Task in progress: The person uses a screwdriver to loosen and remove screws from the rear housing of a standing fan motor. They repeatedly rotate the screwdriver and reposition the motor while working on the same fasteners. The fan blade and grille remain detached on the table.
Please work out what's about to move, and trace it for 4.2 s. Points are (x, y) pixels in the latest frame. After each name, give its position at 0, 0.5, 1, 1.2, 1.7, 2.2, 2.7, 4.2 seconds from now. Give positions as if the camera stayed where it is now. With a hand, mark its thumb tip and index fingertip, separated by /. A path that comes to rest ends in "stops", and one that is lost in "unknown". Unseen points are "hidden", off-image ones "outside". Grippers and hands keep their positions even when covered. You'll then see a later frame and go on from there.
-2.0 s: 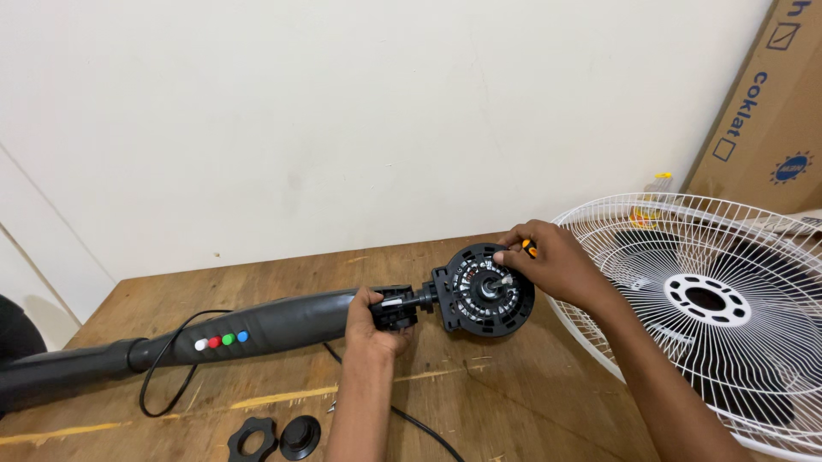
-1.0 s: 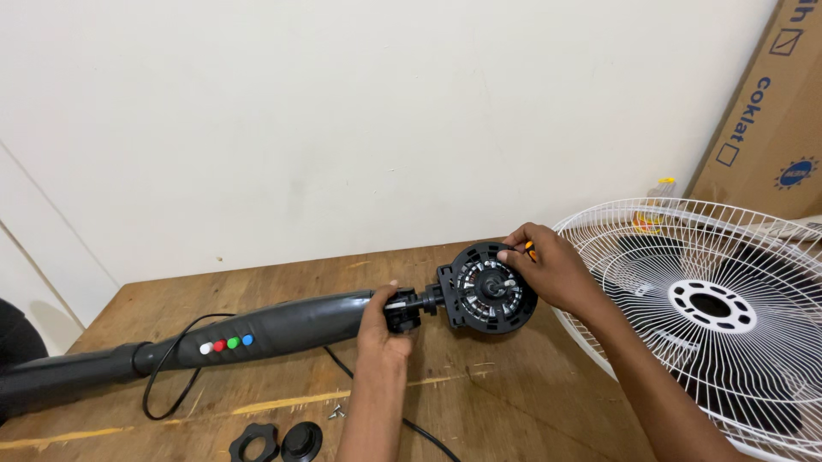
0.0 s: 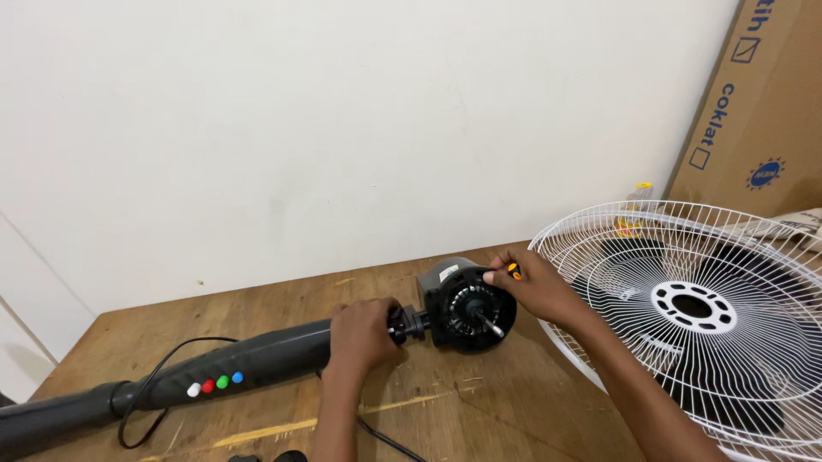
black and orange screwdriver: (515, 272) (515, 270) (525, 262) (525, 258) (525, 261) (521, 264) (520, 261) (505, 256)
left hand: (398, 352)/(394, 319) (414, 364)/(408, 342) (411, 337)/(419, 295) stops
right hand: (487, 278)/(494, 273) (479, 276)/(483, 282) (493, 270)/(492, 269) (492, 266)/(493, 268) (491, 272)/(487, 261) (479, 289)/(479, 269) (480, 285)/(478, 266) (500, 257)/(502, 233)

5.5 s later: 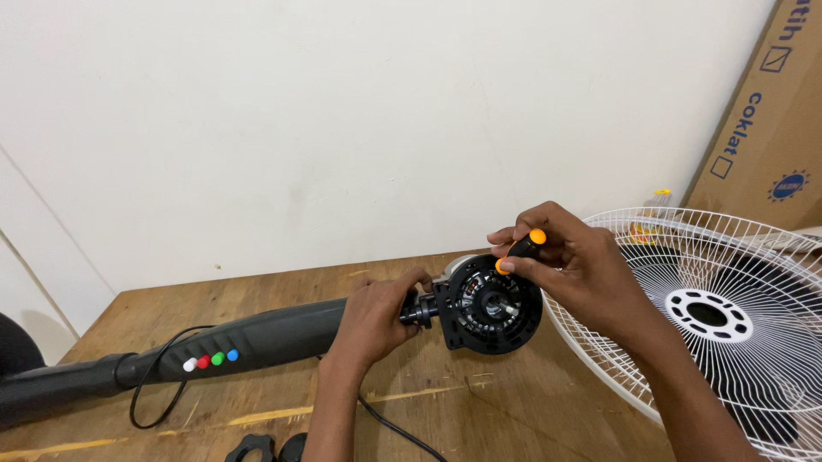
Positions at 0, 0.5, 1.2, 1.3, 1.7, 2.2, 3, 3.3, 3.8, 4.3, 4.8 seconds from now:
black and orange screwdriver: (516, 254) (520, 252) (522, 251) (522, 251) (518, 250) (515, 256) (508, 260) (512, 266) (497, 263) (505, 263) (543, 284)
right hand: (508, 263)/(512, 242) (513, 258)/(519, 237) (515, 255)/(521, 234) (515, 256)/(521, 235) (505, 262)/(512, 234) (503, 275)/(499, 250) (496, 279)/(497, 254) (484, 277)/(509, 256) (496, 265)/(496, 263) (495, 272)/(501, 263) (510, 308)/(532, 304)

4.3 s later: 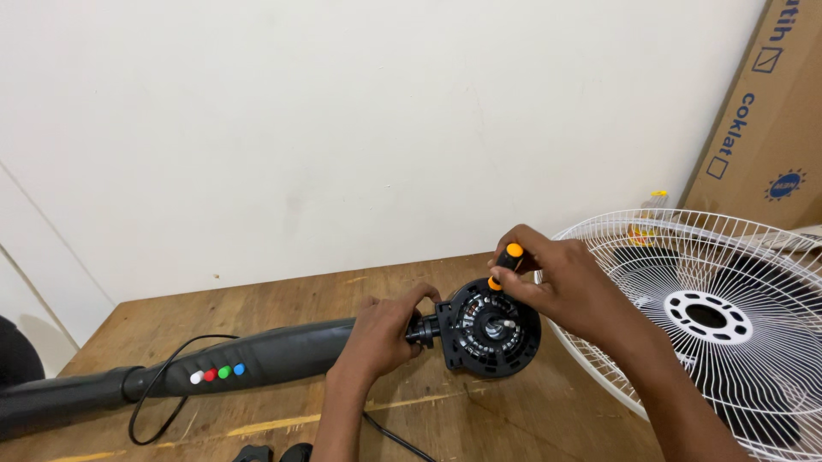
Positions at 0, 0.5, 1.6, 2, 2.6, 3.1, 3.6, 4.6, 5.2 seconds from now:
black and orange screwdriver: (503, 268) (542, 288) (548, 273) (545, 274) (560, 274) (554, 282) (554, 280) (561, 282) (573, 258)
left hand: (421, 345)/(433, 303) (419, 345)/(426, 303) (420, 347)/(427, 315) (423, 344)/(426, 319) (424, 344)/(428, 314) (415, 336)/(430, 301) (431, 350)/(431, 303) (442, 328)/(435, 303) (441, 321)/(435, 303)
right hand: (494, 278)/(500, 268) (510, 312)/(532, 308) (517, 282)/(538, 294) (516, 284)/(534, 291) (537, 292)/(531, 254) (527, 299)/(549, 303) (527, 296)/(549, 301) (530, 301)/(554, 304) (549, 278)/(547, 249)

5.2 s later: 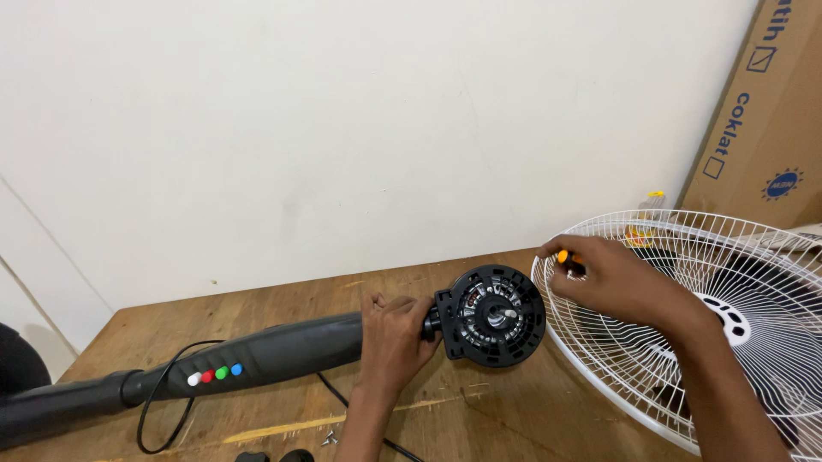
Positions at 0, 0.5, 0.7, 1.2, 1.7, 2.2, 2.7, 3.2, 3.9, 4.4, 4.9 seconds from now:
black and orange screwdriver: (569, 263) (528, 259) (518, 265) (520, 262) (517, 262) (515, 262) (508, 267) (504, 272) stops
right hand: (546, 283)/(543, 254) (525, 264)/(514, 244) (512, 273)/(505, 256) (514, 270)/(507, 256) (511, 273)/(504, 258) (511, 269)/(505, 257) (495, 285)/(489, 245) (498, 290)/(509, 260) (489, 298)/(503, 272) (494, 279)/(496, 258) (490, 288)/(494, 261)

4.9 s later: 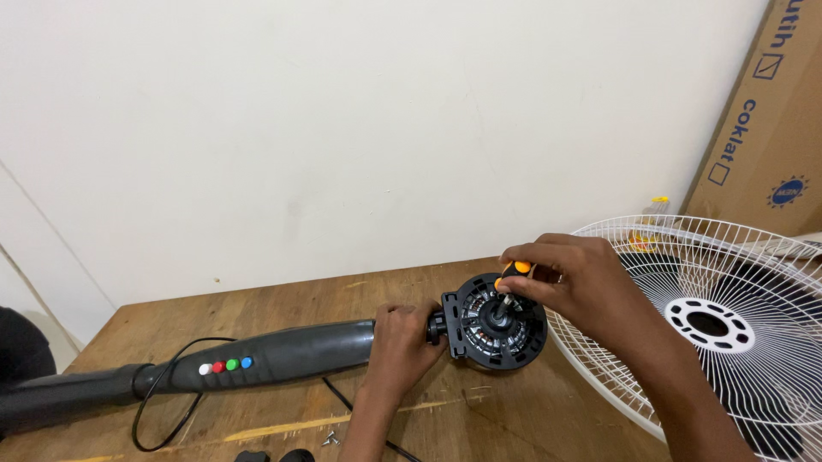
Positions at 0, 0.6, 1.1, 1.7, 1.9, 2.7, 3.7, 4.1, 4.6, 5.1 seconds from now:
black and orange screwdriver: (511, 276) (571, 231) (551, 287) (553, 288) (553, 288) (553, 278) (521, 254) (517, 256) (503, 262) (497, 264)
left hand: (444, 333)/(439, 312) (444, 325)/(438, 307) (433, 319)/(434, 295) (441, 320)/(445, 279) (440, 321)/(450, 283) (440, 322)/(451, 285) (440, 321)/(453, 286) (440, 322)/(452, 286) (439, 328)/(453, 289) (444, 333)/(459, 295)
right hand: (496, 290)/(499, 262) (558, 235)/(538, 226) (522, 330)/(520, 263) (520, 329)/(512, 264) (517, 329)/(509, 264) (523, 331)/(523, 259) (520, 261)/(522, 232) (509, 264)/(518, 223) (494, 277)/(493, 232) (484, 275)/(488, 246)

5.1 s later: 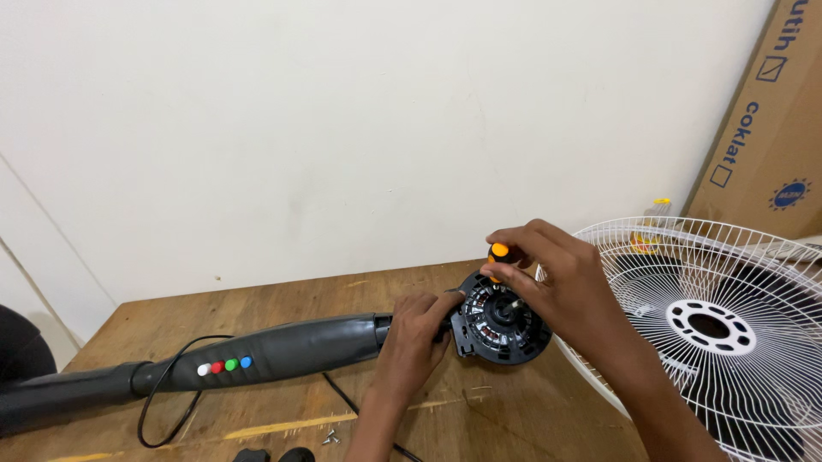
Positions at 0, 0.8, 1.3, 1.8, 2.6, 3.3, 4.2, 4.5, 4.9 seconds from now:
black and orange screwdriver: (498, 262) (515, 262) (513, 265) (520, 259) (518, 258) (510, 252) (512, 257) stops
right hand: (485, 274)/(489, 244) (508, 268)/(515, 240) (521, 277)/(506, 238) (509, 268)/(516, 230) (499, 271)/(507, 232) (508, 265)/(510, 229) (509, 259)/(511, 230) (500, 261)/(527, 250) (519, 270)/(504, 219)

